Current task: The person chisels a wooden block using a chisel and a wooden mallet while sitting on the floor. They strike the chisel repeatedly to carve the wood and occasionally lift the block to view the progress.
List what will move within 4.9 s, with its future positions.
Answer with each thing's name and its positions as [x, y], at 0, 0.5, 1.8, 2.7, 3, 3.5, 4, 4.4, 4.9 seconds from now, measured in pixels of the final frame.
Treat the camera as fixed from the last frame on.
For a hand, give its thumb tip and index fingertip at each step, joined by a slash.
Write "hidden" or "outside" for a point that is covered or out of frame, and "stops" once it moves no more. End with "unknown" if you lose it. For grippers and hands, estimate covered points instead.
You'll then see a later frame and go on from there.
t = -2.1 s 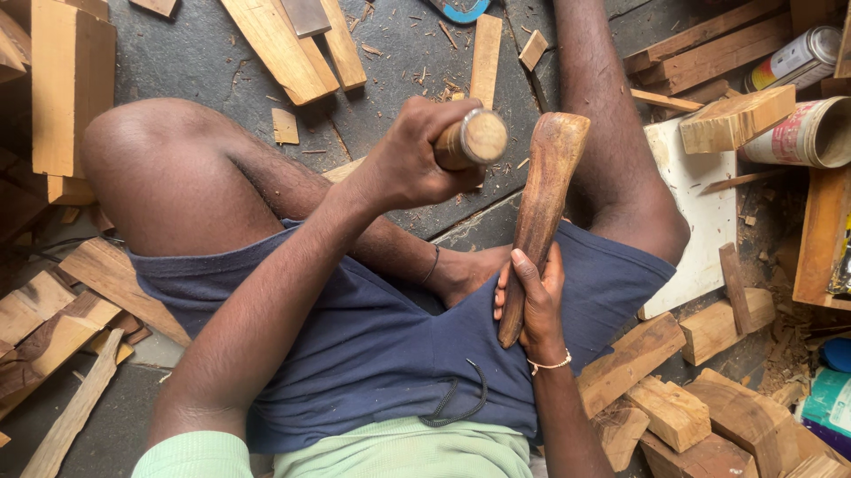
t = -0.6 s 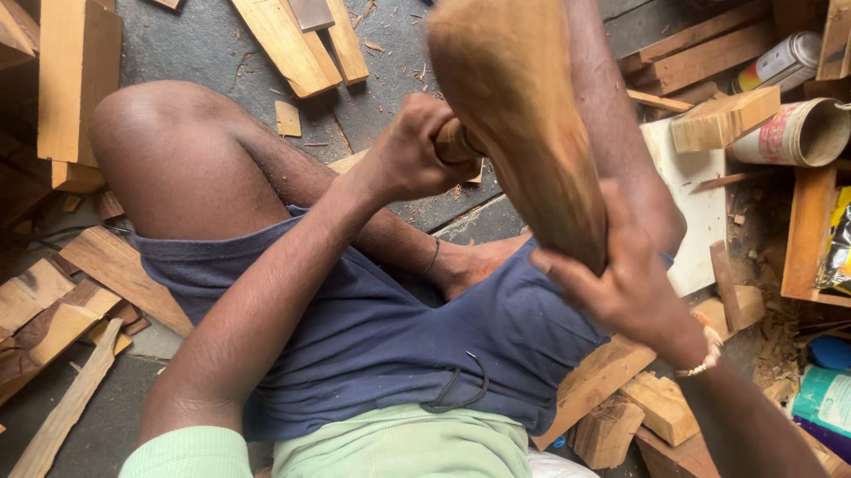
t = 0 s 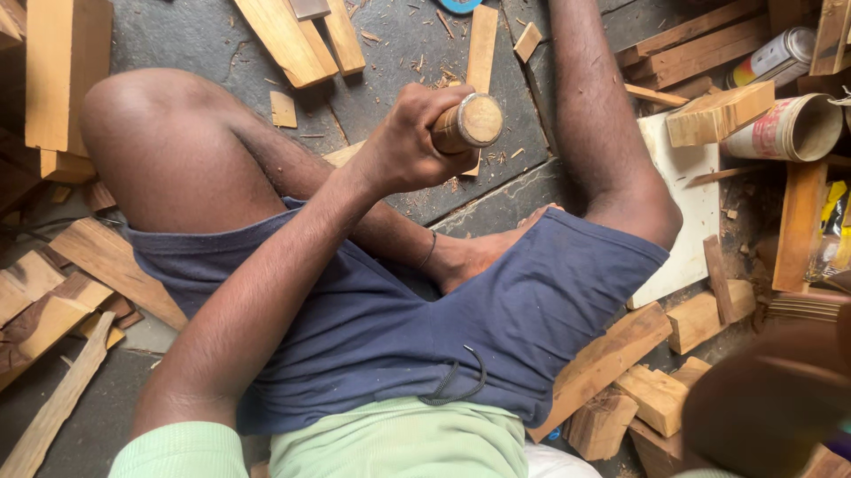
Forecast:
wooden-handled chisel: [460, 126] [458, 123] [432, 108] [445, 147] [444, 142] [441, 101] [449, 108] [452, 106] [440, 105]
club-shaped wooden mallet: [769, 396] [752, 268] [524, 194] [538, 182] [539, 183] [540, 184] [560, 177] [780, 241] [754, 193]
left hand: [475, 154]/[471, 135] [478, 141]/[475, 125] [474, 115]/[451, 113] [476, 163]/[454, 145] [472, 159]/[459, 139] [472, 122]/[461, 108] [471, 136]/[473, 100] [470, 133]/[467, 108] [459, 131]/[455, 93]
right hand: [527, 271]/[558, 214] [583, 267]/[603, 237] [507, 239]/[518, 222] [517, 223]/[525, 217] [517, 222]/[525, 218] [517, 222]/[525, 221] [530, 229]/[539, 210] [599, 233]/[620, 185] [572, 233]/[596, 185]

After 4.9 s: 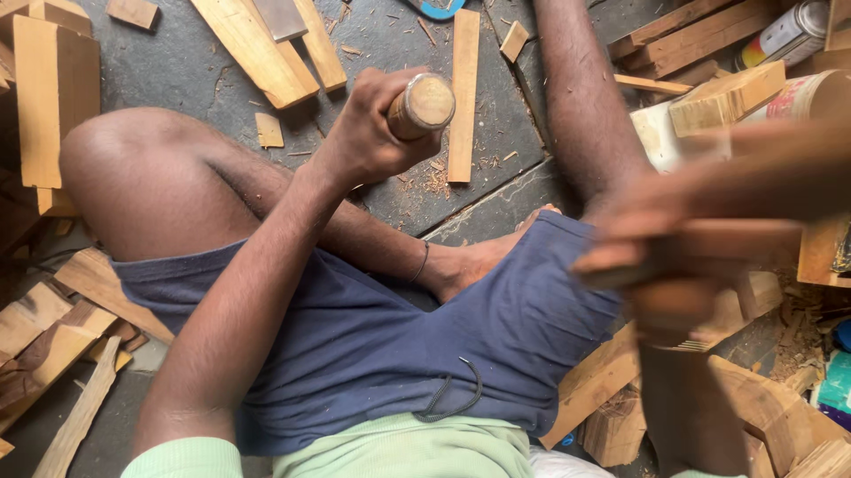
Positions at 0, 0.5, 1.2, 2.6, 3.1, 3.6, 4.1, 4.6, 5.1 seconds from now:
wooden-handled chisel: [416, 110] [426, 113] [400, 100] [504, 97] [497, 81] [499, 103] [492, 104] [482, 97] [486, 94]
club-shaped wooden mallet: [751, 186] [515, 120] [518, 128] [690, 154] [619, 137] [633, 138] [562, 142] [537, 137] [572, 137]
left hand: [438, 134]/[431, 96] [445, 144]/[439, 123] [417, 105]/[403, 90] [513, 120]/[502, 95] [516, 107]/[500, 82] [503, 126]/[498, 102] [494, 128]/[491, 103] [487, 124]/[491, 97] [492, 121]/[487, 90]
right hand: [557, 236]/[583, 182] [498, 245]/[532, 189] [498, 233]/[527, 197] [639, 207]/[621, 178] [592, 179]/[567, 167] [600, 181]/[580, 167] [542, 207]/[553, 178] [527, 191]/[524, 177] [559, 178]/[543, 175]

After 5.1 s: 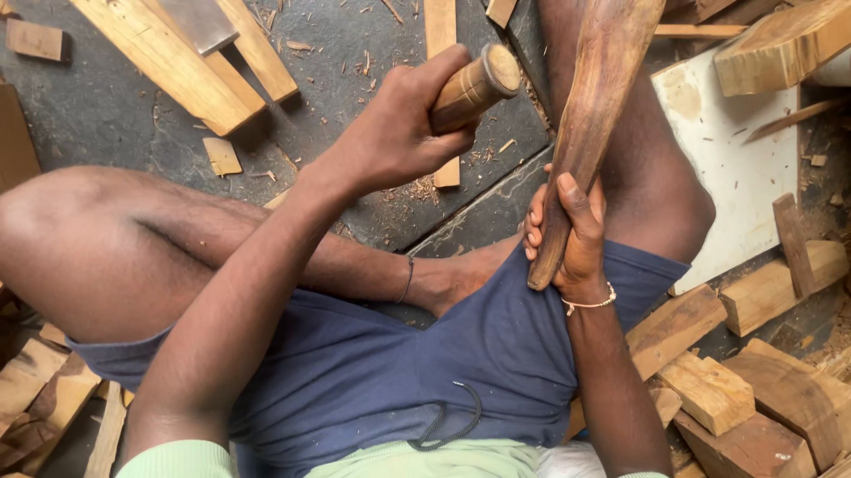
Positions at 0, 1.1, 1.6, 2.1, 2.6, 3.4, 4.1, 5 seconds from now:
wooden-handled chisel: [461, 94] [493, 107] [355, 148] [328, 195] [326, 195] [117, 186] [74, 207] [95, 206]
club-shaped wooden mallet: [590, 119] [579, 134] [538, 126] [532, 129] [539, 105] [407, 97] [370, 116] [370, 116]
small pale notched wooden block: [279, 200] [279, 200] [279, 200] [279, 200] [279, 200] [279, 200] [296, 200] [283, 217]
left hand: [474, 128]/[462, 89] [489, 138]/[482, 104] [438, 157]/[400, 127] [389, 196]/[356, 197] [380, 198]/[347, 199] [123, 129]/[93, 144] [56, 155]/[38, 172] [102, 145]/[74, 164]
right hand: [571, 177]/[555, 166] [560, 206]/[563, 164] [527, 191]/[530, 180] [518, 193]/[527, 180] [514, 245]/[529, 186] [430, 179]/[456, 123] [347, 172]/[321, 156] [351, 200]/[319, 143]

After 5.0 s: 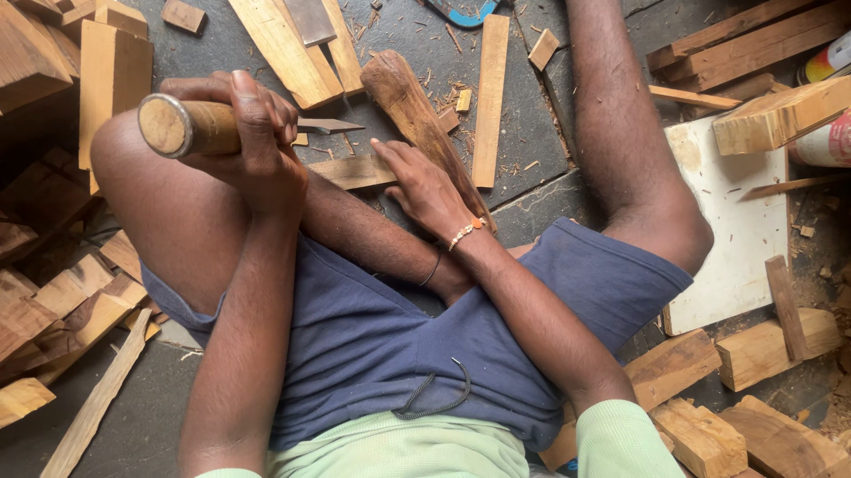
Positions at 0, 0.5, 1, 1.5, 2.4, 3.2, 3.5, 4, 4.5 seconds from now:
wooden-handled chisel: [229, 127] [239, 121] [469, 102] [521, 112] [532, 117] [515, 79] [400, 128] [425, 148] [435, 142]
club-shaped wooden mallet: [418, 126] [418, 126] [419, 125] [633, 129] [615, 139] [586, 134] [581, 138] [564, 135] [596, 124]
left hand: [250, 83]/[227, 93] [265, 77]/[245, 86] [515, 121]/[499, 95] [555, 139]/[536, 104] [534, 139]/[528, 108] [512, 131]/[547, 73] [471, 140]/[444, 127] [466, 162]/[443, 147] [468, 167]/[459, 143]
right hand: [390, 196]/[376, 141] [394, 195]/[378, 164] [450, 187]/[469, 175] [594, 147]/[603, 130] [602, 176]/[589, 166] [564, 180]/[573, 174] [560, 177]/[571, 175] [543, 188]/[561, 171] [563, 189]/[583, 163]

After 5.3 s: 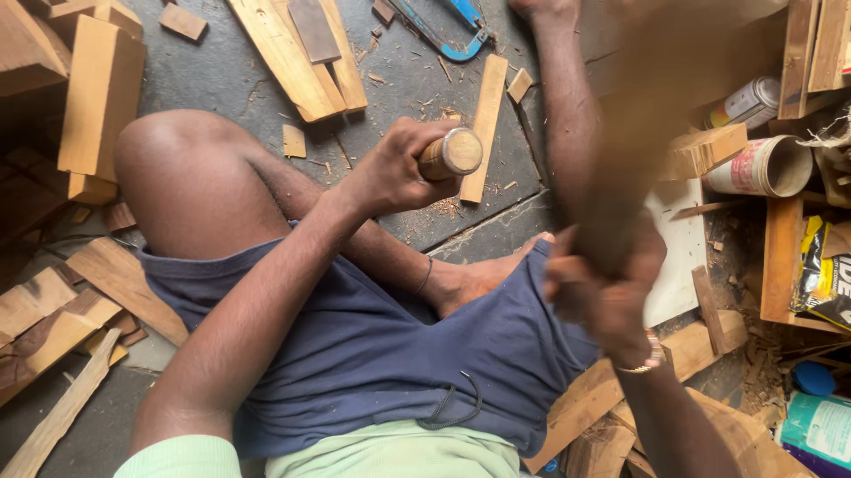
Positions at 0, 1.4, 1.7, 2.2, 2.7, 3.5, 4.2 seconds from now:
wooden-handled chisel: [444, 157] [407, 162] [419, 163] [429, 162] [436, 152] [442, 154] [430, 160]
club-shaped wooden mallet: [636, 139] [505, 182] [503, 185] [505, 182] [520, 177] [691, 179] [497, 149]
left hand: [461, 182]/[457, 160] [443, 168]/[419, 167] [445, 182]/[440, 151] [453, 187]/[447, 165] [457, 179]/[449, 159] [458, 179]/[459, 157] [458, 180]/[455, 163]
right hand: [556, 265]/[574, 226] [483, 216]/[490, 201] [485, 217]/[490, 207] [484, 217]/[492, 205] [493, 222]/[507, 194] [576, 251]/[568, 230] [499, 266]/[533, 215]

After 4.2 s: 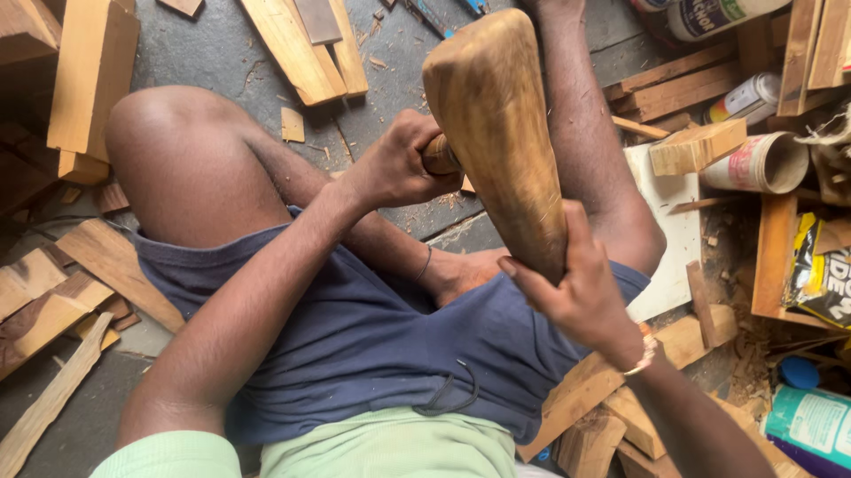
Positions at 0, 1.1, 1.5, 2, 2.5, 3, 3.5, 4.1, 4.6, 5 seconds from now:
wooden-handled chisel: [437, 155] [424, 140] [439, 156] [436, 124] [448, 141] [453, 145] [447, 143] [453, 133] [425, 119] [444, 163]
club-shaped wooden mallet: [508, 146] [479, 194] [485, 193] [484, 192] [482, 196] [481, 196] [516, 179] [648, 167] [513, 215] [516, 210]
left hand: [466, 176]/[464, 159] [453, 161]/[441, 147] [464, 184]/[456, 158] [460, 150]/[458, 138] [469, 169]/[470, 143] [479, 176]/[478, 143] [466, 171]/[474, 136] [472, 162]/[471, 139] [458, 142]/[450, 130] [463, 189]/[460, 160]
right hand: [507, 265]/[542, 214] [463, 223]/[469, 213] [468, 217]/[472, 211] [470, 214]/[472, 212] [468, 215]/[470, 211] [468, 216]/[469, 210] [492, 215]/[499, 199] [550, 252]/[582, 196] [490, 258]/[504, 233] [496, 245]/[507, 222]

